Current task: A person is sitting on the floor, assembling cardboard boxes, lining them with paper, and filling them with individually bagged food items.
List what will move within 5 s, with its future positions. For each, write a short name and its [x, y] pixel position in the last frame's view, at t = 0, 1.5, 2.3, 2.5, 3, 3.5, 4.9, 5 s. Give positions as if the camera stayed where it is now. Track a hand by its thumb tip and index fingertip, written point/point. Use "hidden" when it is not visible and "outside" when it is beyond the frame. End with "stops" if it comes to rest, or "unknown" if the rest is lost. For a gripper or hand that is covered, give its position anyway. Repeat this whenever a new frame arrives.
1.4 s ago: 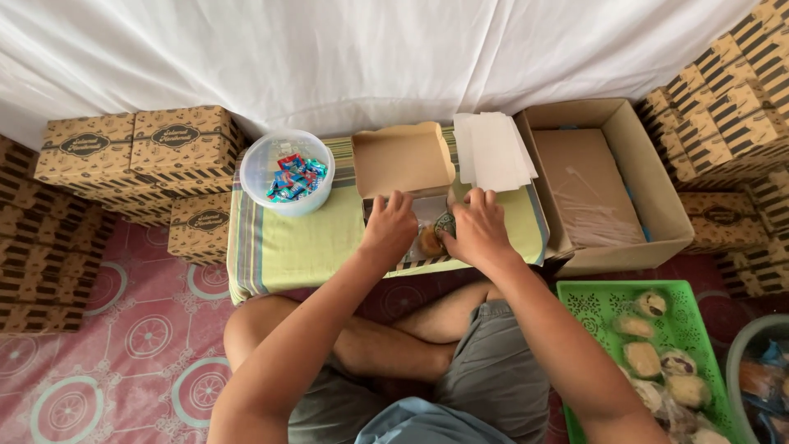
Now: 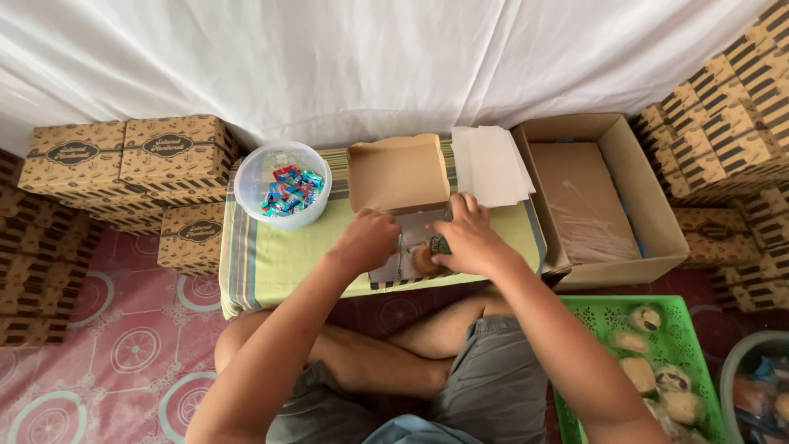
clear plastic cup with blue rim: [387, 265] [390, 253] [389, 243] stops
bagged white and purple pastry: hidden hidden hidden hidden hidden [653, 408] [673, 389] [652, 369]
left hand: [395, 253]/[391, 237] [376, 240]/[375, 236] [423, 268]/[415, 239] [407, 259]/[407, 247] [412, 247]/[411, 227] [408, 284]/[367, 241] [393, 296]/[373, 268] [416, 316]/[396, 288]
right hand: [435, 261]/[438, 230] [420, 263]/[415, 239] [442, 266]/[443, 245] [450, 262]/[443, 233] [460, 244]/[463, 216] [463, 276]/[462, 254] [658, 394]/[662, 379] [642, 376]/[645, 358]

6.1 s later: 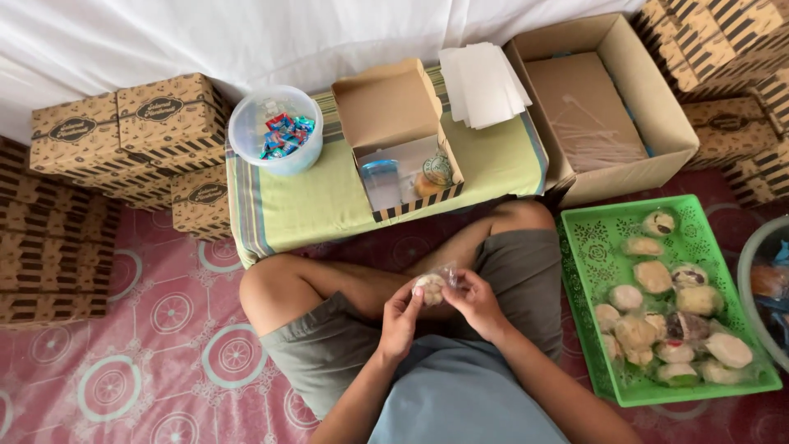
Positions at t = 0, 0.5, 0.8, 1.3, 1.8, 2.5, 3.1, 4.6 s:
bagged white and purple pastry: [432, 287] [438, 285] [439, 285] [430, 276] [425, 274] [425, 292] [424, 293] [432, 312]
left hand: [422, 288]/[428, 277] [407, 283]/[414, 286] [415, 289]/[416, 285] [403, 279]/[405, 279] [406, 278]/[409, 280] [440, 302]/[428, 291] [440, 308]/[425, 293] [444, 336]/[429, 317]
right hand: [439, 291]/[446, 274] [449, 275]/[450, 269] [450, 271]/[450, 267] [448, 282]/[458, 266] [435, 290]/[439, 269] [451, 286]/[452, 284] [446, 287]/[447, 289] [460, 259]/[457, 262]

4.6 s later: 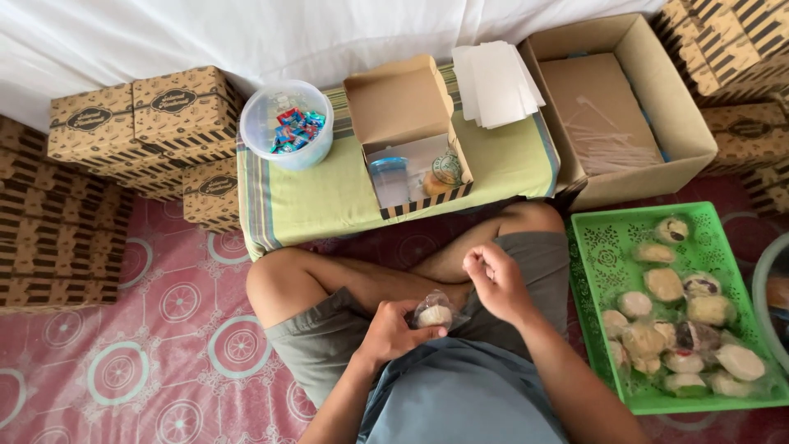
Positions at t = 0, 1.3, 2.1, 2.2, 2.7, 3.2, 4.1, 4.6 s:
bagged white and purple pastry: [434, 314] [440, 293] [414, 278] [415, 278] [426, 290] [427, 287] [432, 293] [426, 291]
left hand: [446, 338]/[432, 319] [400, 291]/[401, 287] [399, 270]/[403, 275] [397, 269]/[401, 275] [400, 281]/[379, 248] [404, 274]/[412, 278] [407, 285]/[404, 288] [407, 282]/[406, 283]
right hand: [465, 261]/[461, 264] [464, 259]/[457, 265] [420, 298]/[430, 282] [423, 293]/[433, 275] [448, 279]/[444, 277] [427, 306]/[432, 263] [427, 310]/[433, 281] [433, 312]/[448, 278]

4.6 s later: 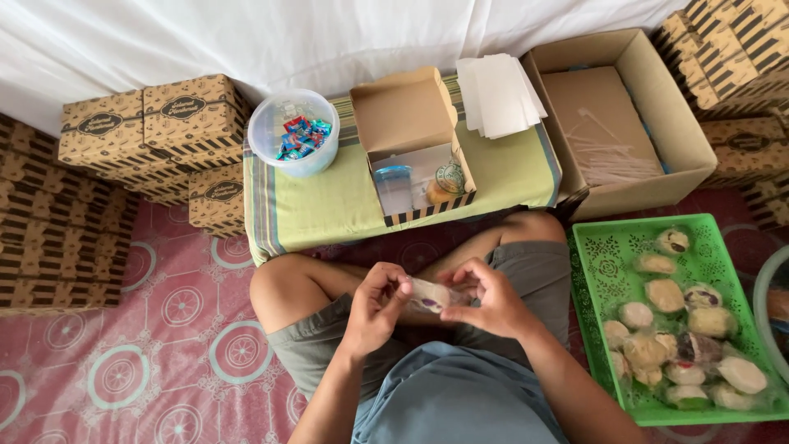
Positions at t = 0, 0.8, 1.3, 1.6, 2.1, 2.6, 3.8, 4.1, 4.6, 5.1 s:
bagged white and purple pastry: [430, 296] [408, 284] [428, 296] [438, 290] [439, 290] [444, 289] [421, 295] stops
left hand: [412, 286]/[411, 288] [382, 277]/[385, 283] [366, 273]/[369, 282] [383, 284]/[387, 283] [407, 292]/[405, 296] [406, 287]/[398, 264] [408, 290]/[407, 284] [408, 294]/[401, 282] [410, 294]/[402, 285] [395, 290]/[407, 274]
right hand: [437, 317]/[452, 283] [438, 276]/[434, 262] [458, 277]/[459, 289] [471, 271]/[472, 284] [476, 270]/[476, 278] [482, 267]/[480, 274] [435, 294]/[439, 292] [438, 287]/[443, 288] [434, 288]/[440, 296] [446, 270]/[441, 276]

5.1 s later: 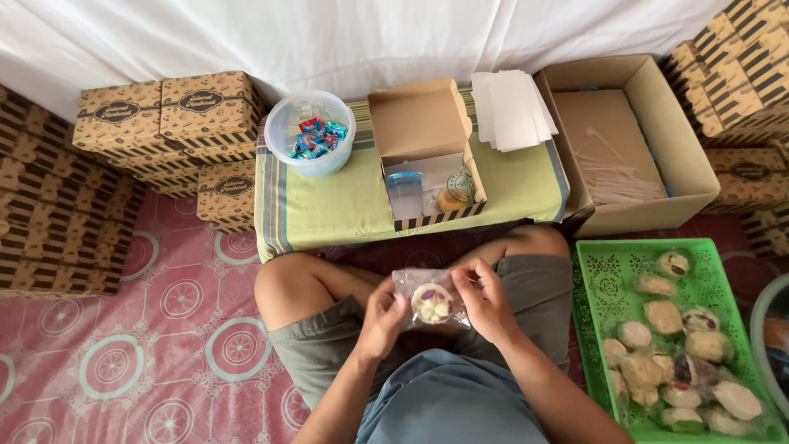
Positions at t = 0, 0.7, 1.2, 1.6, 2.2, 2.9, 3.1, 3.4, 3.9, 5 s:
bagged white and purple pastry: [432, 302] [418, 286] [428, 294] [435, 289] [459, 277] [454, 267] [459, 226] [449, 165] [442, 168] [439, 169]
left hand: [406, 290]/[417, 275] [425, 296]/[411, 282] [437, 315]/[423, 288] [408, 293]/[413, 298] [416, 292]/[414, 285] [440, 269]/[430, 252] [446, 230]/[420, 201] [438, 172]/[413, 150] [440, 188]/[436, 161] [410, 172]/[403, 165]
right hand: [455, 274]/[450, 279] [447, 298]/[450, 280] [446, 280]/[446, 275] [458, 275]/[457, 278] [487, 259]/[485, 266] [479, 256]/[476, 253] [477, 238]/[503, 200] [463, 169]/[468, 145] [448, 184]/[459, 159] [493, 158]/[503, 161]

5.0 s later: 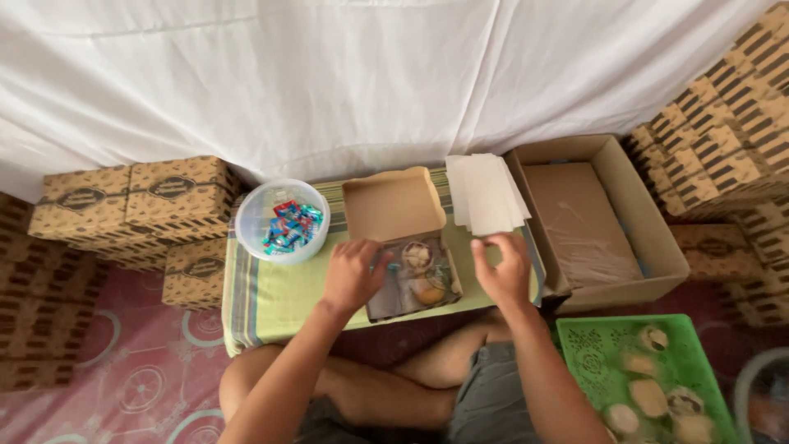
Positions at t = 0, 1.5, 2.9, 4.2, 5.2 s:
left hand: [391, 257]/[384, 249] [301, 222]/[295, 209] [433, 302]/[427, 275] [432, 296]/[423, 275] [360, 228]/[358, 231]
right hand: [474, 242]/[484, 245] [488, 258]/[498, 267] [430, 301]/[429, 280] [441, 282]/[446, 280] [439, 210]/[444, 200]

